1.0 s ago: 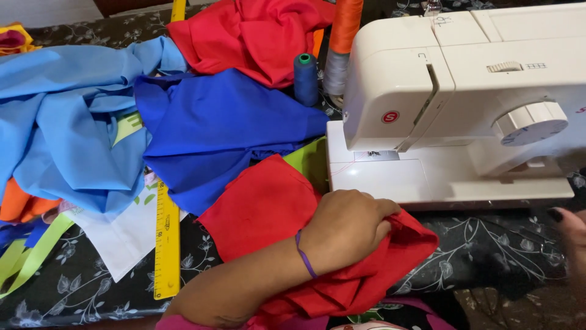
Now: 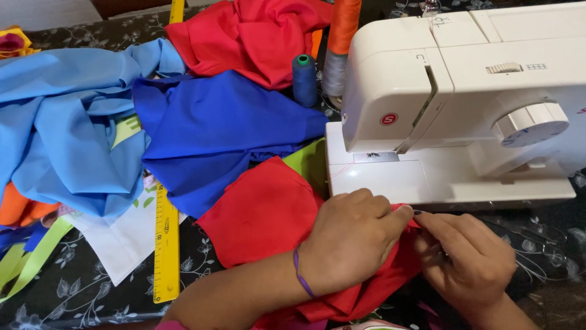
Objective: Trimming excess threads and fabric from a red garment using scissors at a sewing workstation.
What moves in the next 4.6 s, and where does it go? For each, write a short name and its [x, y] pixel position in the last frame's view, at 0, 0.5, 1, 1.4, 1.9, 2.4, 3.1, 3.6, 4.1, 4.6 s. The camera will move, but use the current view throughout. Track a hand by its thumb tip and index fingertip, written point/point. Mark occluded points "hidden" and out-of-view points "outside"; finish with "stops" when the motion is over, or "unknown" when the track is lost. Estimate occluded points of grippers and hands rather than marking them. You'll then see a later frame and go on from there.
red garment: [302, 244] [303, 243] [304, 243] [304, 242] [302, 243] [305, 241] [311, 234] stops
small thread snips: hidden hidden hidden hidden hidden [453, 241] [431, 249] [430, 251] [429, 249] [425, 244]
left hand: [401, 225]/[405, 212] [385, 215]/[416, 202] [391, 215]/[416, 205] [403, 221]/[411, 207] [404, 211]/[412, 201] [392, 205]/[403, 187] [399, 210]/[414, 196] [400, 209]/[416, 197] [400, 209]/[417, 198] [405, 212]/[416, 198]
right hand: [426, 229]/[418, 217] [418, 223]/[412, 221] [423, 218]/[415, 217] [413, 225]/[414, 217] [407, 230]/[407, 220] [444, 224]/[410, 238] [425, 219]/[413, 251] [427, 224]/[414, 257] [426, 222]/[413, 254] [424, 221]/[417, 252]

